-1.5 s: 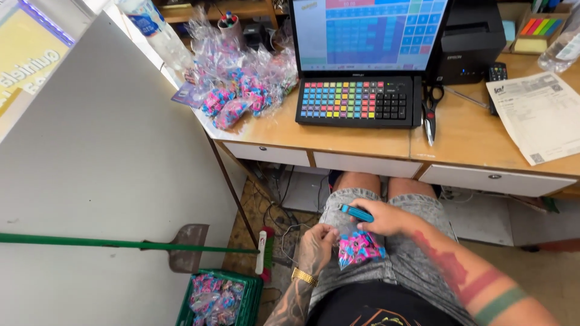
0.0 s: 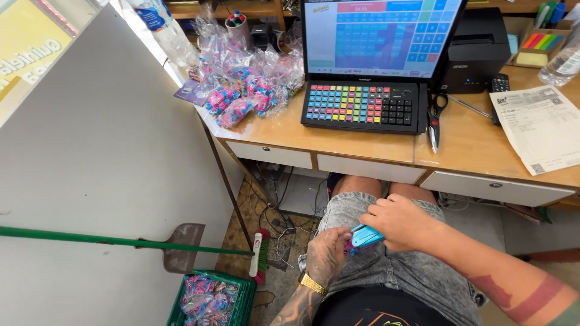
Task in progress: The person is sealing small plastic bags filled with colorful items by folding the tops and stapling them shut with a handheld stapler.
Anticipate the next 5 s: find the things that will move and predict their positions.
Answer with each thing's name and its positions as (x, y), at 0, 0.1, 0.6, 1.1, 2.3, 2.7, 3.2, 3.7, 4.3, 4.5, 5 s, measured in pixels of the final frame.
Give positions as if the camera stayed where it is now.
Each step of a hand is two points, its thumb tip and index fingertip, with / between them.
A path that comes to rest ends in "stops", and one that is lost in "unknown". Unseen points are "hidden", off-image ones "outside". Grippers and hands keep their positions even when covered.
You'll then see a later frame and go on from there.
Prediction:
turquoise handheld stapler: (368, 235) (367, 236) (365, 238) (371, 235) (374, 224) (361, 234) (391, 230) (371, 235) (498, 189) (504, 168) (489, 131)
clear bag of pink and blue candies: (349, 246) (348, 247) (348, 250) (351, 250) (350, 250) (339, 262) (253, 307) (194, 317) hidden hidden hidden
clear bag of pink and blue candies: (236, 112) (236, 112) (236, 112) (236, 112) (236, 112) (236, 112) (236, 112) (236, 112) (241, 116) (233, 112) (331, 212)
left hand: (347, 232)/(349, 233) (346, 232)/(349, 233) (346, 234)/(349, 233) (346, 236)/(348, 234) (323, 241)/(323, 233) (341, 273)/(337, 251) (255, 297)/(252, 300) (205, 312)/(200, 318) (236, 118)/(226, 111) (216, 116)/(219, 107) (315, 192)/(312, 194)
right hand: (385, 233)/(372, 225) (386, 234)/(374, 225) (380, 232)/(374, 226) (387, 233)/(369, 223) (361, 244)/(366, 223) (349, 247)/(348, 231) (383, 214)/(381, 206) (367, 244)/(366, 241) (488, 189)/(495, 174) (497, 170)/(506, 150) (349, 218)/(351, 176)

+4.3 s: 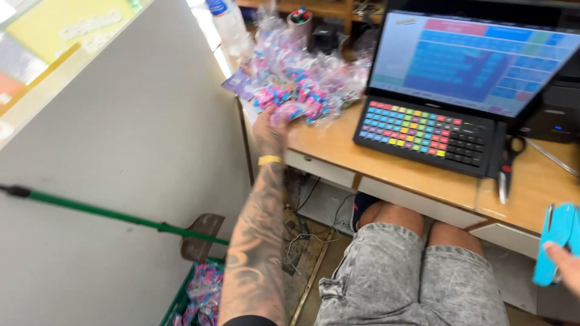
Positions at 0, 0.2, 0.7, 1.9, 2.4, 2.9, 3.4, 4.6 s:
turquoise handheld stapler: (556, 243) (565, 220) (575, 181) stops
clear bag of pink and blue candies: (288, 112) (283, 109) (375, 236) (379, 259) stops
left hand: (285, 115)/(275, 106) (269, 111)/(273, 102) (370, 216)/(365, 217) (372, 242)/(371, 243) (358, 239)/(358, 238) (346, 239)/(348, 237) (352, 240)/(340, 232) (353, 256)/(355, 240)
right hand: (544, 240)/(555, 225) (557, 221)/(572, 201) (400, 250)/(403, 201) (410, 243)/(397, 244) (403, 249)/(395, 248) (407, 256)/(394, 250) (399, 257)/(410, 251) (407, 274)/(405, 254)

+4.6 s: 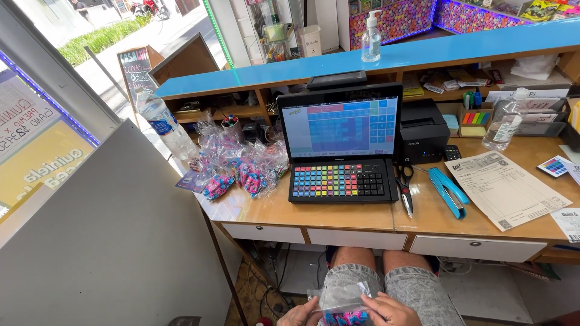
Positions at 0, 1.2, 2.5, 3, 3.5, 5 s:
turquoise handheld stapler: (448, 191) (448, 191) (448, 191) (465, 201) (396, 299) (399, 314)
clear bag of pink and blue candies: (344, 310) (347, 319) hidden (366, 321) (365, 318) (363, 325)
right hand: (371, 313)/(363, 294) (370, 325)/(361, 297) (418, 223)/(430, 205) (450, 210)/(454, 202) (377, 317)/(377, 300) outside/(392, 298)

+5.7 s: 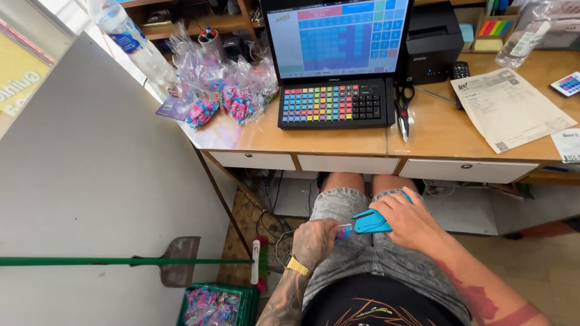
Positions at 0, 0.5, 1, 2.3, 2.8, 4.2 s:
turquoise handheld stapler: (375, 220) (365, 230) (368, 231) (368, 232) (421, 155) (461, 127)
right hand: (385, 231)/(373, 207) (371, 234)/(367, 218) (372, 234)/(367, 217) (375, 237)/(366, 217) (412, 169)/(426, 175) (349, 232)/(348, 228)

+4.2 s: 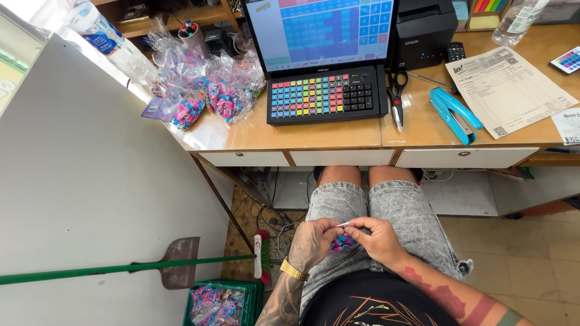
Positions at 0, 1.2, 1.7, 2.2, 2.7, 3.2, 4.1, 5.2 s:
clear bag of pink and blue candies: (343, 240) (346, 247) (348, 246) (348, 248) (348, 247) (342, 231) (355, 256) (360, 273)
left hand: (343, 229)/(344, 228) (348, 230)/(345, 231) (346, 228)/(343, 230) (345, 228)/(343, 231) (346, 228)/(343, 232) (350, 239)/(345, 237) (356, 288)/(362, 275) (360, 292)/(364, 285)
right hand: (345, 229)/(344, 225) (347, 234)/(345, 234) (349, 233)/(348, 233) (348, 233)/(348, 234) (349, 232)/(348, 233) (355, 239)/(357, 237) (368, 285)/(372, 269) (365, 295)/(369, 283)

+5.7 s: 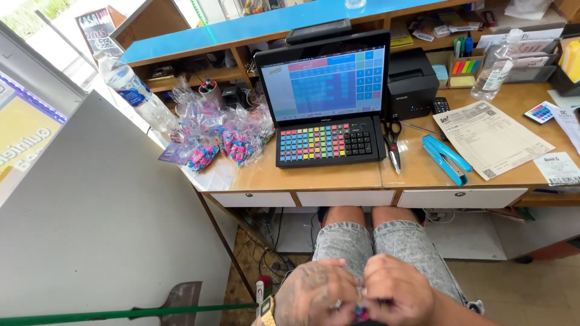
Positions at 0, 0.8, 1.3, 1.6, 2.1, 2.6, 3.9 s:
turquoise handheld stapler: (446, 158) (441, 152) (425, 172) (352, 246) (335, 244) (369, 240) (427, 240)
clear bag of pink and blue candies: (361, 310) (342, 273) stops
left hand: (359, 300)/(355, 298) (332, 266)/(333, 268) (335, 253)/(327, 240) (352, 236)/(345, 246) (361, 269)/(361, 261) (340, 248)/(347, 243) (385, 219)/(377, 201)
right hand: (360, 304)/(365, 298) (430, 171)/(455, 155) (423, 184)/(426, 187) (361, 248)/(360, 247) (364, 237)/(370, 199) (405, 236)/(392, 230) (456, 269)/(445, 251)

